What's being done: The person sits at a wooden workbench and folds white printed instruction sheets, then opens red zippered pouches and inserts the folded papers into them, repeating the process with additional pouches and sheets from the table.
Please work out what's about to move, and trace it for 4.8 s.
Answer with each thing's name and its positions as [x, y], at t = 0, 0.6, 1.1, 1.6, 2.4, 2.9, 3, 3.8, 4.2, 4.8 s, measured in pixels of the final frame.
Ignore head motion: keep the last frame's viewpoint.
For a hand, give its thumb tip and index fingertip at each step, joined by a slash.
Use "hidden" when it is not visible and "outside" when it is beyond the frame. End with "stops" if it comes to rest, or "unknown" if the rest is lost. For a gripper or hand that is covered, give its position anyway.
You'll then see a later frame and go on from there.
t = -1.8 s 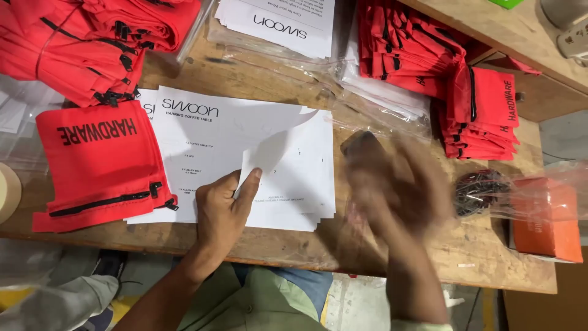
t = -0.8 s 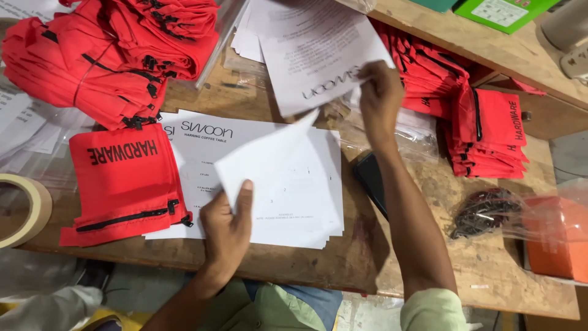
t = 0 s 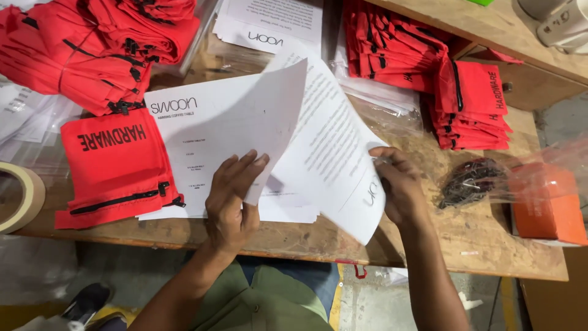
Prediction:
white assembly instruction sheet: [228, 143] [254, 176] [264, 171] [288, 198] [281, 200] [279, 202] [279, 202] [280, 200] [268, 159] [272, 162]
white care text sheet: [331, 147] [282, 147] [282, 154] [278, 146] hidden hidden hidden hidden hidden hidden
left hand: [255, 183]/[259, 165] [286, 209]/[302, 198] [318, 232]/[321, 205] [236, 150]/[209, 111] [235, 148]/[228, 130] [231, 145]/[226, 134] [230, 144]/[226, 133] [226, 143]/[228, 135] [198, 133]/[202, 123] [194, 132]/[199, 122]
right hand: [379, 165]/[376, 156] [340, 166]/[331, 159] [326, 178]/[322, 173] [354, 175]/[345, 174] [350, 183]/[356, 187] [348, 183]/[353, 187] [348, 183]/[353, 187] [347, 182]/[352, 184] [351, 181]/[364, 157] [346, 179]/[360, 155]

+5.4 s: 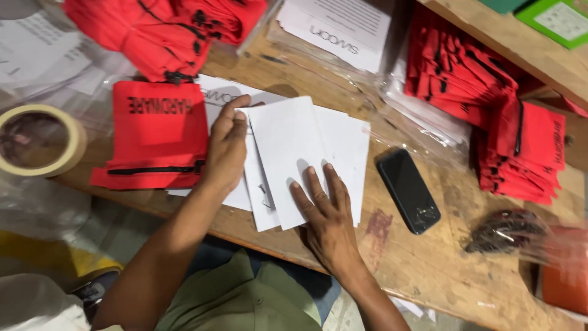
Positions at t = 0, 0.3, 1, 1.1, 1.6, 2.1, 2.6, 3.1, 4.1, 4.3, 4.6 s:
white assembly instruction sheet: [289, 164] [283, 163] [280, 164] [281, 162] [281, 161] [278, 170] [273, 181] [275, 174] [268, 179] [266, 171] [264, 170]
left hand: [242, 113]/[253, 102] [240, 114]/[253, 101] [248, 122]/[256, 106] [248, 123]/[255, 108] [251, 125]/[254, 104] [250, 134]/[255, 103] [240, 127]/[230, 89] [242, 133]/[235, 93] [231, 129]/[220, 94] stops
right hand: [306, 222]/[293, 185] [291, 224]/[279, 188] [266, 236]/[274, 194] [265, 237]/[275, 193] [264, 237]/[270, 196] [276, 197]/[293, 150] [269, 162]/[282, 120] [280, 152]/[295, 140] [272, 152]/[282, 112] [279, 140]/[296, 102] [276, 140]/[294, 102]

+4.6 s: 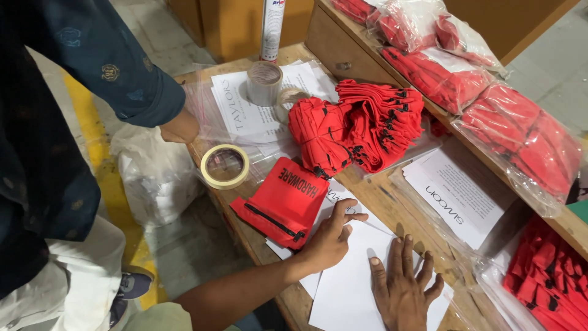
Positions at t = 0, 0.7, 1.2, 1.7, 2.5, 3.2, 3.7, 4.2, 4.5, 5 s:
white assembly instruction sheet: [354, 279] [353, 277] [354, 279] [353, 277] [358, 280] [366, 280] [406, 251] [401, 245] [395, 245] [395, 248]
left hand: [347, 230]/[356, 206] [347, 229]/[356, 203] [348, 230]/[356, 204] [347, 229]/[357, 202] [346, 231]/[358, 204] [351, 230]/[362, 204] [377, 231]/[375, 195] [379, 287]/[383, 286] [374, 286]/[372, 282] [379, 285]/[384, 245]
right hand: [374, 261]/[401, 242] [374, 262]/[400, 246] [377, 263]/[400, 245] [374, 263]/[398, 250] [376, 273]/[387, 282] unknown

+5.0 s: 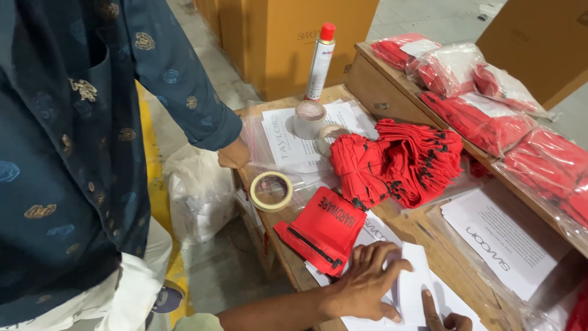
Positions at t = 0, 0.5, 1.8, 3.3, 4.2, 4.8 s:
white assembly instruction sheet: [413, 283] [404, 291] [390, 281] [388, 279] [385, 288] [397, 281]
left hand: [397, 320]/[402, 278] [387, 325]/[391, 324] [371, 310]/[368, 307] [380, 322]/[418, 310] [381, 269]/[401, 243] [396, 260]/[409, 237]
right hand: [436, 319]/[427, 297] outside/[419, 312] outside/[399, 302] outside/[421, 320] [395, 276]/[400, 255] [411, 264]/[418, 260]

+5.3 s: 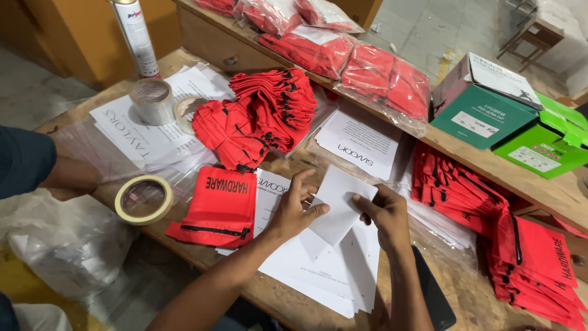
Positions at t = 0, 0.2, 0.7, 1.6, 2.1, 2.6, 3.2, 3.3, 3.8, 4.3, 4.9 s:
white assembly instruction sheet: [340, 204] [331, 219] [339, 217] [326, 212] [323, 205] [343, 192] [346, 192] [342, 189] [345, 201] [335, 199] [352, 197]
red zippered HARDWARE pouch: [219, 207] [219, 207] [219, 207] [198, 204] [196, 203] [191, 148] [313, 182] [305, 183] [312, 185] [295, 201] [297, 202]
left hand: [328, 208]/[315, 174] [321, 209]/[318, 184] [311, 214]/[308, 194] [229, 232]/[221, 217] [212, 236]/[205, 221] [222, 192]/[220, 170] [317, 221]/[316, 213] [320, 219]/[316, 213] [324, 212]/[320, 198] [293, 230]/[304, 214] [306, 220]/[304, 215]
right hand: [351, 204]/[355, 207] [354, 217]/[357, 218] [361, 224]/[362, 227] [338, 221]/[344, 198] [336, 216]/[334, 201] [345, 212]/[338, 202] [335, 211]/[332, 208] [330, 212]/[326, 211] [331, 212]/[325, 215] [329, 210]/[324, 215] [343, 211]/[340, 211]

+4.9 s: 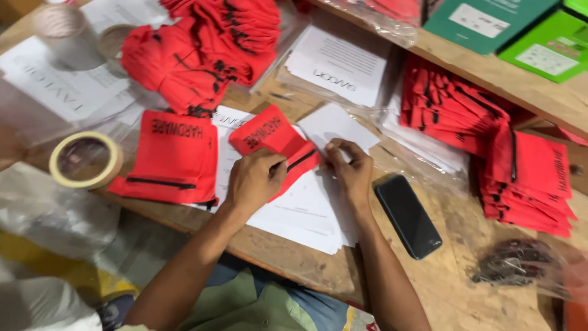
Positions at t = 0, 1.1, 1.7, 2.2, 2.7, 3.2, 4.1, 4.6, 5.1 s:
white assembly instruction sheet: [338, 131] [327, 199] [322, 199] [317, 204] [300, 213] [304, 208] [296, 212] [296, 212] [290, 218]
red zippered HARDWARE pouch: [274, 147] [266, 153] [268, 150] [260, 160] [239, 162] [240, 163] [245, 159] [245, 160] [241, 164]
left hand: [287, 165]/[285, 159] [284, 177]/[274, 174] [287, 175]/[283, 169] [298, 175]/[291, 168] [292, 163]/[289, 160] [288, 172]/[291, 163] [293, 173]/[294, 168] [281, 176]/[278, 173] [291, 176]/[289, 173]
right hand: [328, 149]/[325, 149] [324, 217]/[330, 203] [315, 218]/[322, 202] [304, 224]/[308, 205] [295, 227]/[294, 207] [316, 206]/[348, 179] [300, 174]/[303, 161] [301, 187]/[311, 186] [299, 195]/[305, 197]

